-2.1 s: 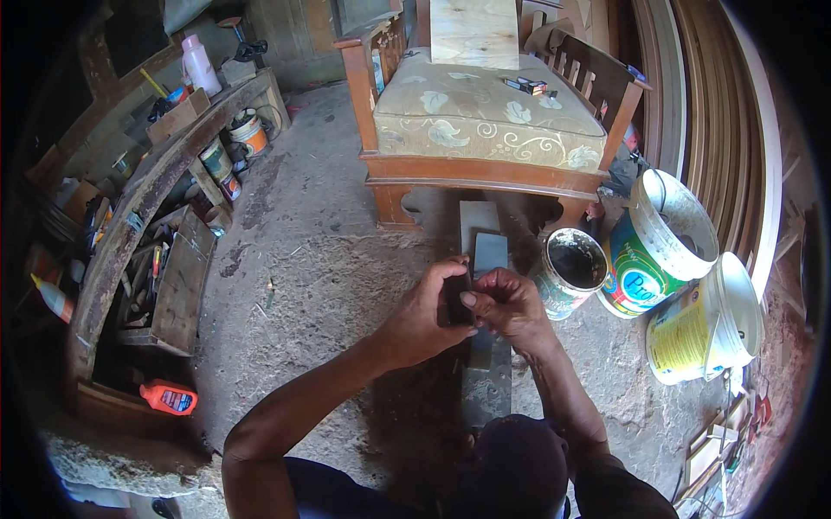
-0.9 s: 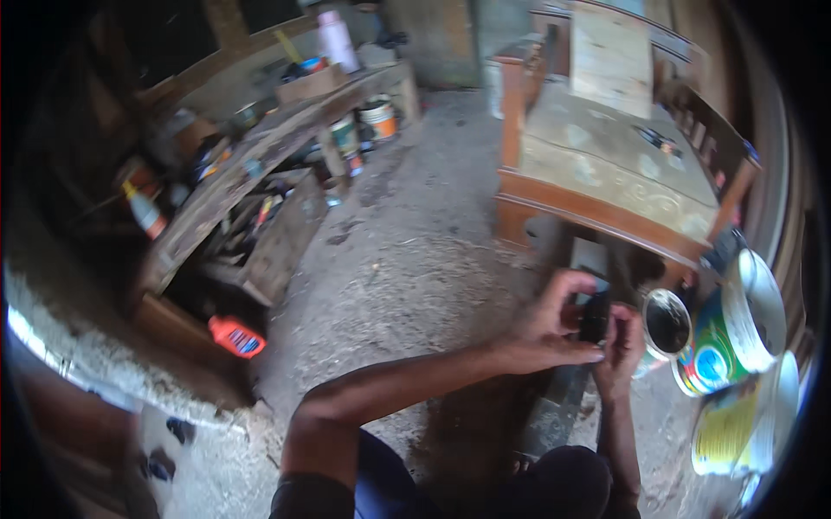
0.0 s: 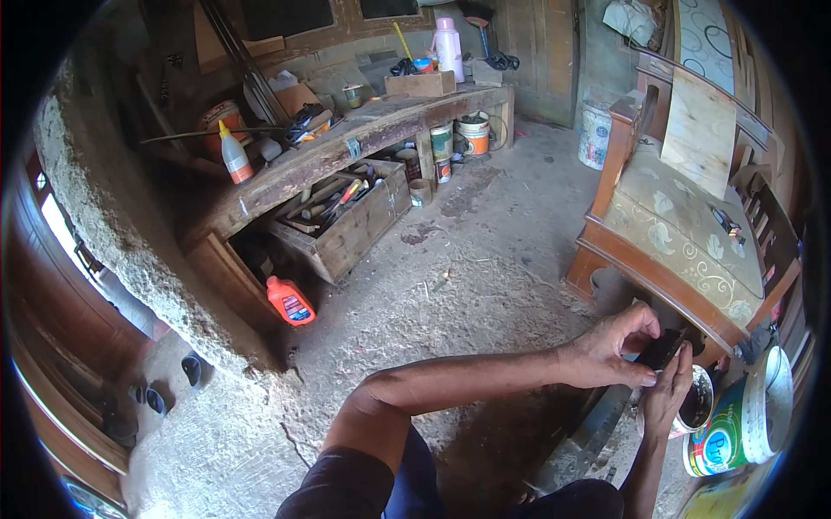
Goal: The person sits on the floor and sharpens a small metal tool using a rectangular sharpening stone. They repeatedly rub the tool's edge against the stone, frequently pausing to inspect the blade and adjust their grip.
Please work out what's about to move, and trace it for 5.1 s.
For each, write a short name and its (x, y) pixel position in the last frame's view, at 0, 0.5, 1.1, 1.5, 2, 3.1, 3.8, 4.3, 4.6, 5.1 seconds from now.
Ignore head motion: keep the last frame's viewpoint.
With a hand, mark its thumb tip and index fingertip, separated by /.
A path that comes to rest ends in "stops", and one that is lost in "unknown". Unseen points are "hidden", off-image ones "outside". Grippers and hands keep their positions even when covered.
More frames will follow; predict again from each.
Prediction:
small dark metal blade: (662, 350) (664, 352) (656, 347) (649, 348) (648, 354) (640, 359) (635, 361) (638, 364) (629, 349) (622, 330)
left hand: (646, 381)/(653, 336) (644, 382)/(648, 351) (649, 373)/(648, 348) (637, 374)/(638, 351) (629, 380)/(634, 364) (626, 369)/(629, 368) (623, 370)/(626, 368) (624, 378)/(626, 375) (620, 361)/(622, 358) (613, 336)/(610, 335)
right hand: (671, 353)/(671, 346) (666, 356)/(660, 347) (652, 370)/(651, 369) (636, 375)/(630, 379) (640, 374)/(635, 378) (640, 375)/(629, 384) (633, 372)/(623, 378) (635, 381)/(624, 385) (626, 383)/(616, 386) (586, 422)/(610, 415)

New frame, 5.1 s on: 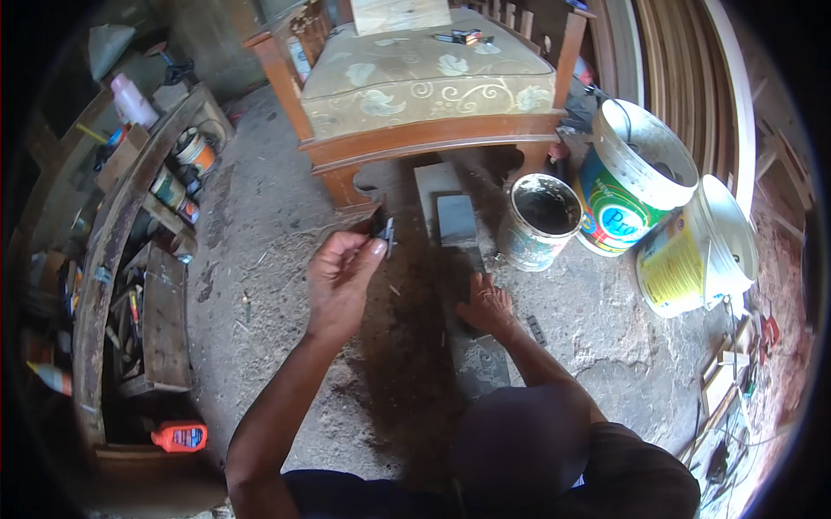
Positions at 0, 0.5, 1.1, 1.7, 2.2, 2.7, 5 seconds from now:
small dark metal blade: (383, 230) (369, 237) (366, 251) (442, 301) (543, 183) hidden hidden
wide blue-grey sharpening stone: (456, 219) (456, 219) (454, 227) (470, 276) (479, 272) (487, 270) (449, 286)
narrow dark sharpening stone: (470, 298) (534, 306) stops
left hand: (378, 245)/(375, 246) (360, 247)/(362, 249) (362, 261)/(362, 263) (430, 292)/(429, 291) (458, 279)/(453, 274) (483, 317)/(473, 300) unknown
right hand: (464, 306)/(481, 281) (531, 317)/(540, 296) (444, 257)/(458, 235) (453, 317)/(466, 284) (532, 194)/(539, 182) (540, 206)/(539, 209) (458, 281)/(468, 276)

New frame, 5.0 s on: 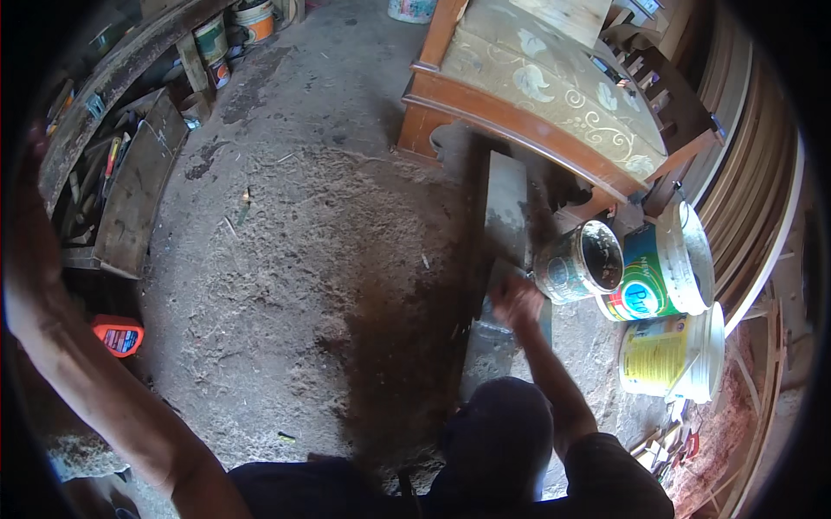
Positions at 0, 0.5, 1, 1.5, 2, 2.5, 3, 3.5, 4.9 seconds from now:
right hand: (487, 280)/(497, 279) (481, 288)/(489, 287) (472, 289)/(482, 284) (475, 281)/(483, 280) (479, 282)/(487, 285) (482, 284)/(489, 283) (476, 289)/(484, 286) stops

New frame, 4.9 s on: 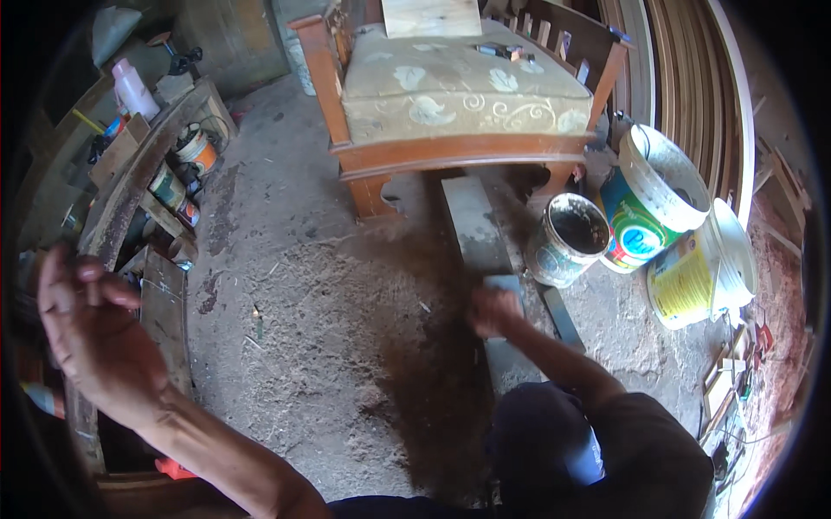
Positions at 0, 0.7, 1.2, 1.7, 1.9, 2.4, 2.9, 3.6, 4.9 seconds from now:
left hand: (65, 311)/(62, 255) (53, 319)/(59, 264) (69, 306)/(70, 253) (67, 303)/(73, 251) (58, 303)/(64, 251) (52, 300)/(59, 247) (49, 311)/(53, 253) (65, 297)/(65, 233) (62, 301)/(62, 244)
right hand: (481, 309)/(489, 303) (492, 321)/(498, 311) (490, 323)/(496, 315) (483, 318)/(492, 310) (482, 313)/(491, 303) (487, 294)/(495, 290) (491, 290)/(500, 289) (483, 309)/(494, 303) (486, 305)/(498, 304)

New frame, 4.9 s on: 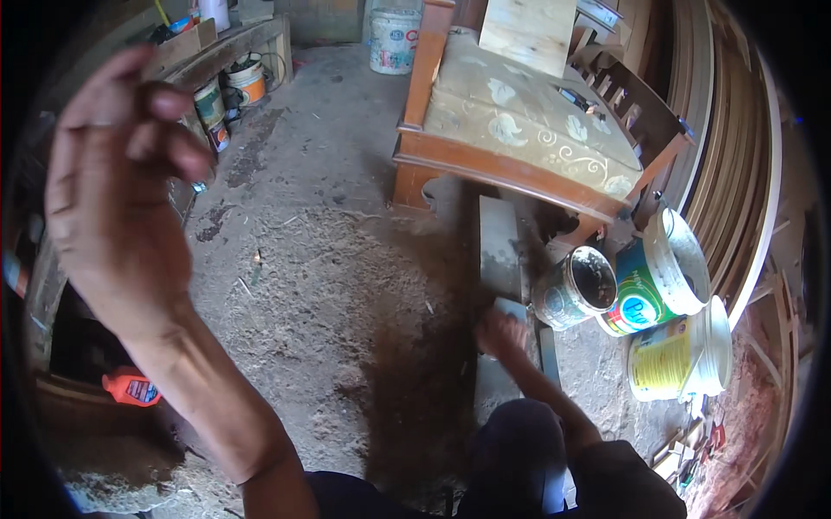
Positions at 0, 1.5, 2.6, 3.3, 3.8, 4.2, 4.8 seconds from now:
left hand: (99, 128)/(134, 65) (56, 160)/(86, 96) (81, 145)/(110, 93) (124, 128)/(159, 75) (123, 129)/(155, 80) (139, 136)/(174, 87) (123, 143)/(159, 93)
right hand: (486, 324)/(496, 327) (493, 322)/(499, 317) (481, 330)/(488, 325) (476, 327)/(484, 326) (477, 327)/(485, 328) (472, 330)/(478, 330) (478, 335)/(486, 332)

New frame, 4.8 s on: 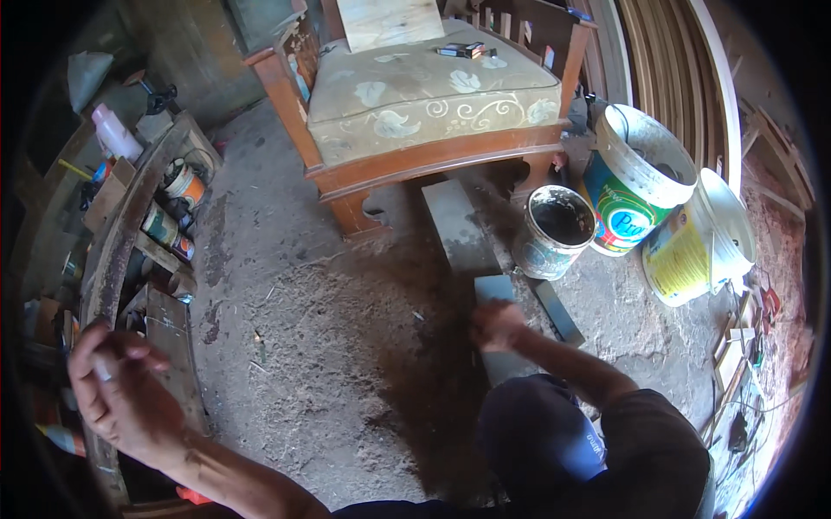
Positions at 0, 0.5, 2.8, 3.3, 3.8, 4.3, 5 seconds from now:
left hand: (90, 358)/(89, 319) (103, 339)/(105, 298) (76, 343)/(91, 332) (115, 273)/(128, 266) (100, 265)/(120, 269) (81, 326)/(95, 308) (97, 310)/(110, 247)
right hand: (475, 320)/(482, 314) (475, 316)/(484, 309) (477, 332)/(487, 325) (493, 301)/(502, 299) (496, 292)/(506, 289) (491, 324)/(497, 317) (481, 330)/(487, 325)

